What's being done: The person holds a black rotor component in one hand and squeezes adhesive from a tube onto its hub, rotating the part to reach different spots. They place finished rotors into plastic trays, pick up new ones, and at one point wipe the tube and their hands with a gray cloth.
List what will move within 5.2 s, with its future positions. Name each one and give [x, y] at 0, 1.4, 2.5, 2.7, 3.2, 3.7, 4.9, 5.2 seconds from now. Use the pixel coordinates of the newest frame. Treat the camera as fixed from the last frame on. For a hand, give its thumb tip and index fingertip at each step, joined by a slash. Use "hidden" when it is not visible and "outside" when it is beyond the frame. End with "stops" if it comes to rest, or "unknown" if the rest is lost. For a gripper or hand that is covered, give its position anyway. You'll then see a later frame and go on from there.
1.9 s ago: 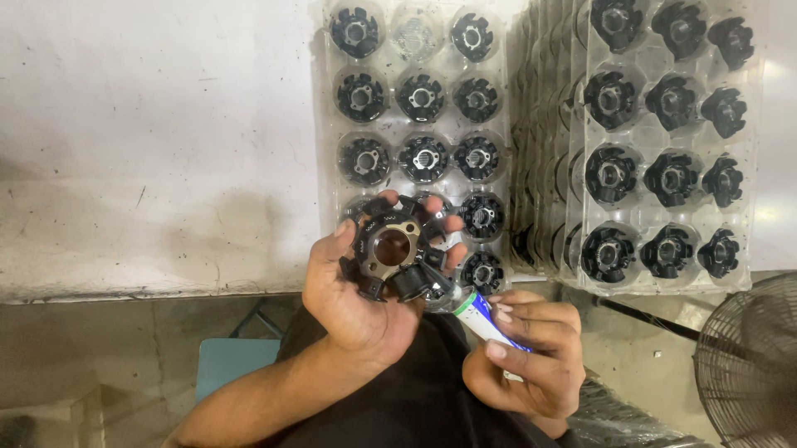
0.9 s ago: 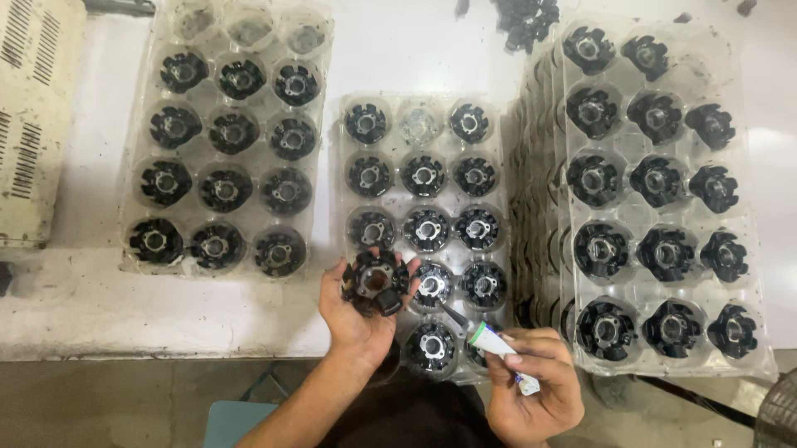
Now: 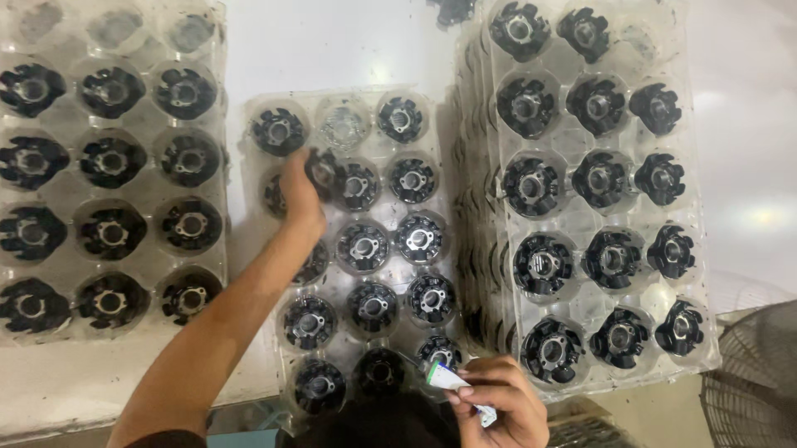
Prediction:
black rotor component: [323, 172] [344, 130] stops
black rotor component: [400, 119] [408, 118] outside outside outside outside [265, 437] [275, 423]
white and blue adhesive tube: [455, 383] [466, 359] outside outside outside outside outside outside
left hand: [301, 150]/[312, 148] [424, 118]/[401, 102] outside/[290, 378] outside/[285, 421] outside/[283, 419] outside/[279, 396] [234, 406]/[286, 356] [243, 393]/[290, 355]
right hand: [450, 386]/[469, 387] [461, 363]/[481, 362] outside outside outside outside outside outside

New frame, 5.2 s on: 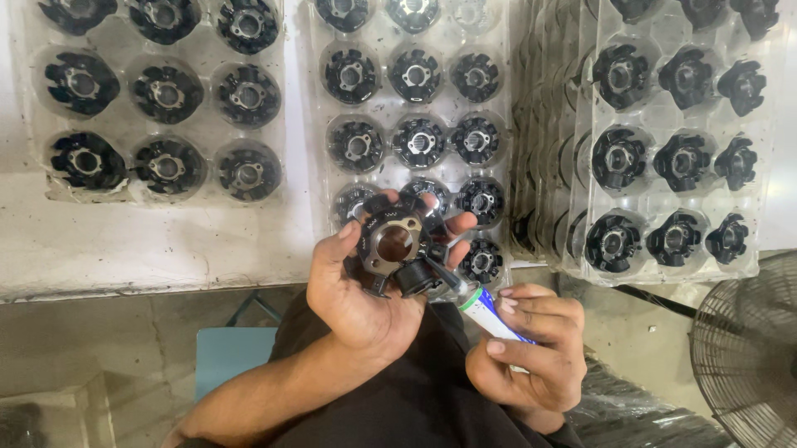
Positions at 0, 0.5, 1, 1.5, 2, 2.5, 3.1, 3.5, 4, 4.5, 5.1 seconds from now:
black rotor component: [396, 243] [399, 241] [394, 244] [404, 286] [401, 278] [392, 186] [463, 4] stops
white and blue adhesive tube: [491, 317] [484, 318] [504, 338] [496, 352] [493, 348] [522, 332] [500, 293] [510, 265] [445, 206] [281, 251] [181, 255]
left hand: [347, 227]/[392, 197] [346, 213]/[402, 197] [361, 278]/[401, 210] [399, 341]/[417, 257] [400, 324]/[414, 245] [371, 180]/[385, 146] outside [455, 25]/[460, 5] [176, 249]/[166, 238] outside outside
right hand: [486, 325]/[499, 338] [478, 327]/[493, 333] [489, 335]/[525, 358] [475, 360]/[507, 375] [478, 351]/[500, 372] [505, 327]/[536, 350] [497, 297]/[516, 305] [505, 273]/[527, 273] [445, 217]/[463, 209] [287, 259]/[296, 251] [185, 265]/[190, 255]

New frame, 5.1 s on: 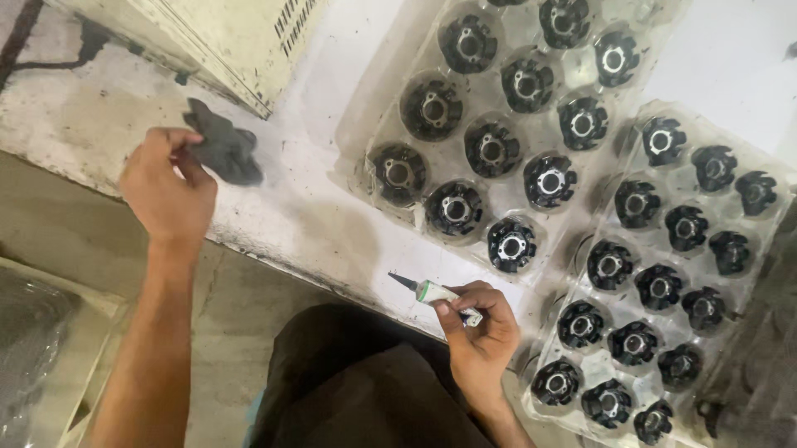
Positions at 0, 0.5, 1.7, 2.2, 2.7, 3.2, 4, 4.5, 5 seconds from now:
white and blue adhesive tube: [442, 297] [403, 283] [360, 365] [334, 361] [341, 316] [376, 336] [396, 339] [371, 302] [374, 306]
gray cloth glove: [224, 144] [356, 299] [317, 440] [322, 405] [355, 406] [368, 426] [374, 409] [369, 393] [376, 398]
left hand: [184, 159]/[192, 149] [341, 279]/[338, 249] [328, 350]/[327, 332] [300, 344]/[308, 321] [333, 336]/[355, 328] [360, 354]/[373, 337] [365, 342]/[385, 335] [358, 326]/[370, 310] [365, 342]/[375, 318]
right hand: [439, 308]/[457, 305] [402, 291]/[419, 295] [446, 376]/[398, 317] [459, 442]/[430, 334] outside/[430, 376] [408, 382]/[446, 391] outside/[408, 356] outside/[444, 372] [390, 386]/[409, 379]

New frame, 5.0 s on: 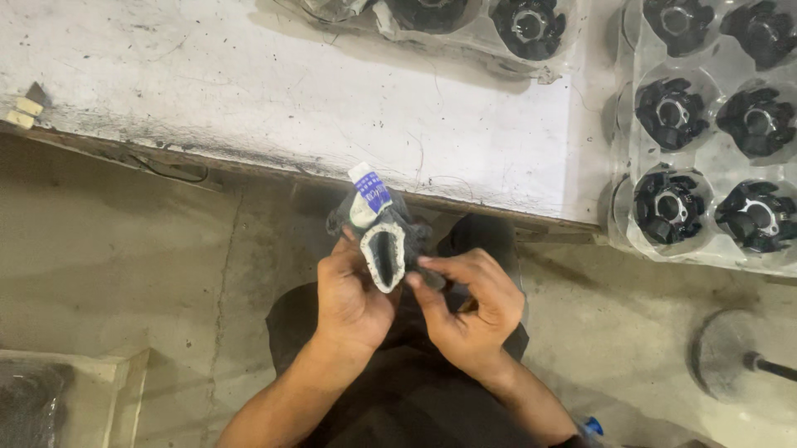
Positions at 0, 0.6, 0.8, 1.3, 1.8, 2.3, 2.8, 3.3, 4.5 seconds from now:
white and blue adhesive tube: [367, 198] [385, 253] [373, 238] [392, 242] [398, 245] [395, 261] [393, 260] [399, 265] [405, 263]
gray cloth glove: [381, 244] [411, 244] [407, 242] [408, 248] [340, 234] [361, 240] [372, 229] [380, 234] [388, 238]
left hand: [371, 250]/[375, 214] [400, 264]/[388, 238] [393, 263]/[388, 241] [394, 255]/[373, 248] [310, 260]/[326, 239] [319, 268]/[350, 235] [332, 251]/[364, 217] [339, 251]/[370, 221] [350, 256]/[377, 225]
right hand: [417, 281]/[439, 261] [405, 272]/[426, 266] [391, 269]/[405, 259] [405, 268]/[424, 267] [438, 267]/[447, 234] [413, 271]/[403, 246] [402, 287]/[406, 270] [404, 284]/[403, 276] [396, 285]/[391, 274]

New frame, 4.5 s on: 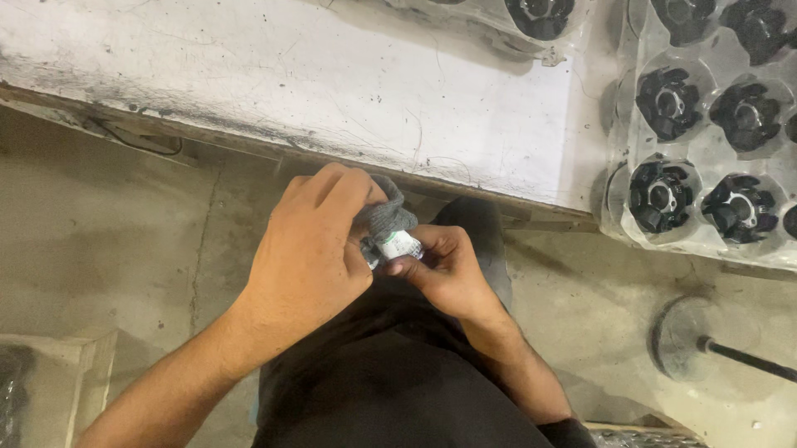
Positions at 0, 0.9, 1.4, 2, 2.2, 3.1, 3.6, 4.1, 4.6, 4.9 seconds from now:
white and blue adhesive tube: [398, 245] [389, 277] [405, 292] [413, 264] [410, 258] [417, 259] [397, 231] [347, 205] [381, 226] [402, 233]
gray cloth glove: [384, 218] [347, 220] [360, 237] [386, 235] [387, 231] [364, 233] [347, 228] [355, 233] [325, 213] [351, 229]
left hand: [344, 236]/[373, 204] [319, 219]/[340, 195] [344, 237]/[357, 217] [331, 246]/[375, 216] [335, 241]/[373, 213] [347, 240]/[352, 218] [319, 250]/[324, 224] [332, 234]/[337, 196] [319, 223]/[308, 212] [331, 244]/[327, 236]
right hand: [387, 267]/[382, 255] [412, 307]/[429, 287] [421, 349]/[427, 316] [419, 271]/[454, 272] [422, 268]/[446, 257] [437, 286]/[432, 234] [416, 243]/[406, 215] [502, 337]/[479, 191] [414, 293]/[445, 226] [413, 246]/[410, 228]

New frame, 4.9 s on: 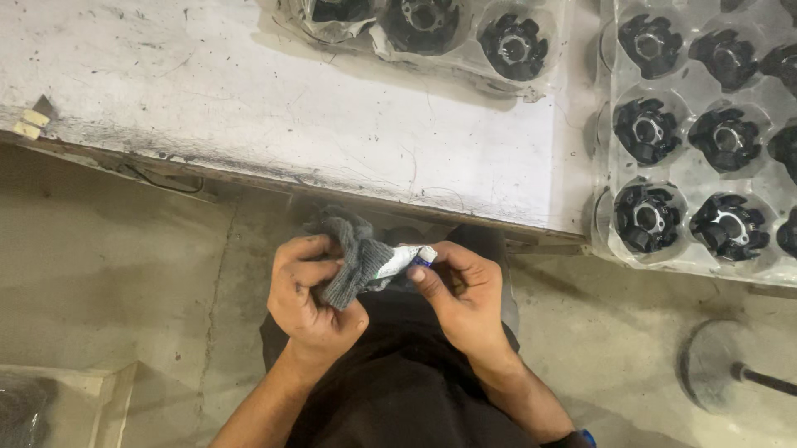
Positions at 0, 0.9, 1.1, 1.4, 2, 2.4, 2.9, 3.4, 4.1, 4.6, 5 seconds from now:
black rotor component: [340, 7] [340, 7] [340, 7] [340, 7] [340, 7] [340, 7] [340, 7] [340, 7] [340, 7] outside [347, 72]
white and blue adhesive tube: [401, 260] [390, 277] [380, 276] [391, 271] [419, 227] [433, 232] [464, 258] [477, 261] [474, 258] [471, 260] [468, 262]
gray cloth glove: [352, 258] [342, 267] [334, 262] [350, 272] [246, 208] [9, 21] hidden hidden hidden hidden hidden
left hand: [335, 272]/[330, 265] [337, 266]/[330, 252] [329, 266]/[324, 249] [340, 268]/[341, 251] [207, 201]/[204, 189] outside [298, 62]/[273, 23] [335, 66]/[323, 27] [328, 67]/[315, 29] [352, 7]/outside [341, 100]/[330, 75]
right hand: [412, 272]/[409, 256] [403, 276]/[413, 273] [392, 279]/[404, 275] [410, 270]/[416, 270] [445, 231]/[430, 222] [457, 241]/[433, 223] [490, 261]/[476, 251] [498, 263]/[489, 255] [496, 264]/[483, 250] [491, 266]/[482, 253] [487, 267]/[481, 256]

